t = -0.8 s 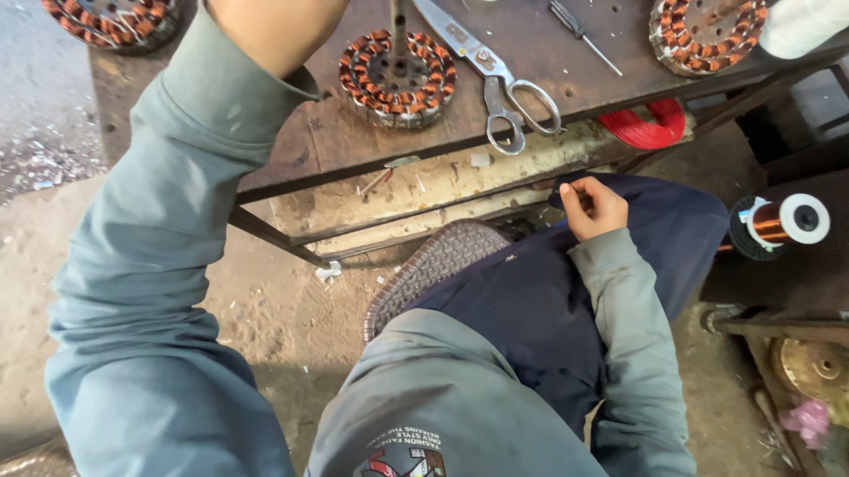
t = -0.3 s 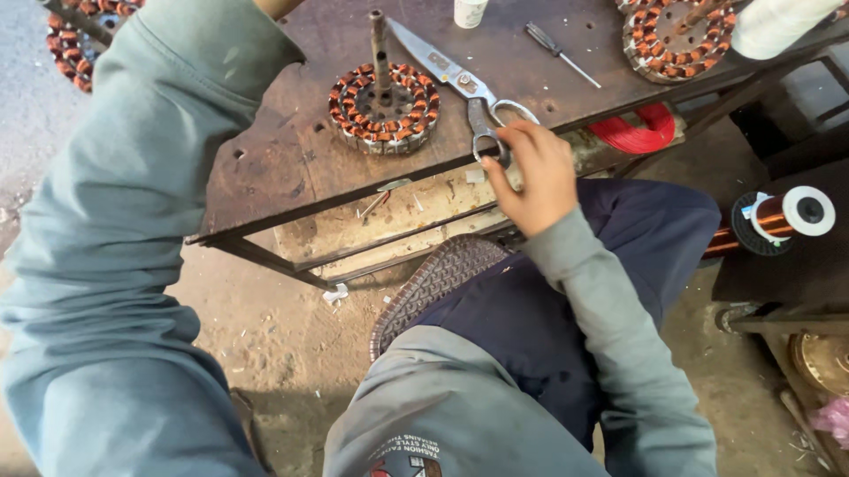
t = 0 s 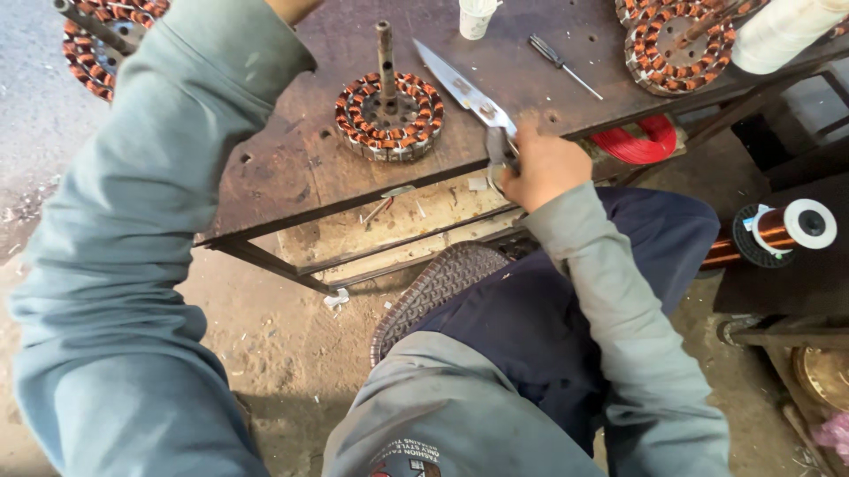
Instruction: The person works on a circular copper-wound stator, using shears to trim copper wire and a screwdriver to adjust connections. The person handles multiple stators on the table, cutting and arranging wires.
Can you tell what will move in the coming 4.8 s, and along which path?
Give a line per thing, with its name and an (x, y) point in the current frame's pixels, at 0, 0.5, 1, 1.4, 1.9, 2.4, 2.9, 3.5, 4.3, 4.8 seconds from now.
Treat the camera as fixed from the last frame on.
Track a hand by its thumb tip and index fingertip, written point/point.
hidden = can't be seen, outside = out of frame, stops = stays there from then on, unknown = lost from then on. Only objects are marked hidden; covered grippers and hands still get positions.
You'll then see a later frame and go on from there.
large steel shears: (490, 114) (473, 219) (386, 166) (392, 122) (439, 304) (524, 153) (509, 165) (493, 191) (513, 188) (483, 101)
left hand: (286, 21)/(278, 7) (268, 18)/outside (263, 20)/outside (256, 30)/outside (251, 113)/(234, 66) (395, 121)/(388, 111) (304, 135)/(265, 106) (391, 138)/(383, 124) (369, 82)/(367, 64) (366, 53)/(373, 42)
right hand: (506, 173)/(520, 141) (521, 301)/(456, 296) (430, 196)/(388, 248) (392, 213)/(388, 202) (477, 310)/(492, 292) (514, 204)/(537, 219) (493, 210)/(501, 220) (480, 229)/(489, 239) (493, 219)/(513, 212) (489, 170)/(535, 121)

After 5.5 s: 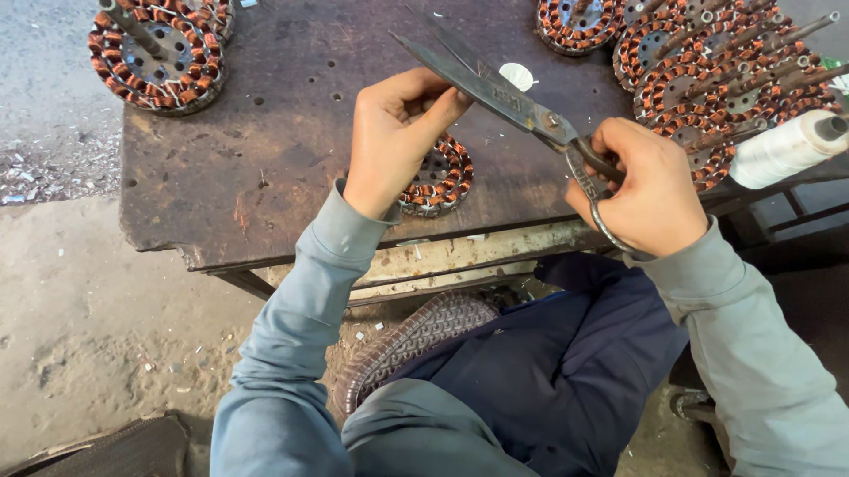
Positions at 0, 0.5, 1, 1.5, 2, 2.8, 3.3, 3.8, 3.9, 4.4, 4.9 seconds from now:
large steel shears: (547, 123) (534, 165) (526, 191) (505, 165) (516, 167) stops
small black-handled screwdriver: (590, 149) (590, 149) (590, 149) (590, 149) (590, 149) (651, 159) (548, 210) (493, 226) (490, 228) (479, 211) (424, 229)
left hand: (461, 99)/(466, 87) (445, 109)/(442, 99) (373, 139)/(368, 128) (426, 150)/(430, 131) (433, 163)/(433, 145) (434, 173)/(429, 151) (445, 187)/(431, 165) (448, 187)/(432, 168) (447, 187)/(432, 168) (454, 187)/(440, 164) (456, 186)/(445, 166)
right hand: (563, 188)/(603, 163) (562, 230)/(583, 209) (526, 242)/(561, 242) (517, 218)/(536, 193) (579, 176)/(597, 167) (606, 191)/(637, 173) (571, 227)/(555, 207) (509, 251)/(533, 237) (505, 254)/(531, 242) (453, 236)/(480, 208) (416, 244)/(418, 221)

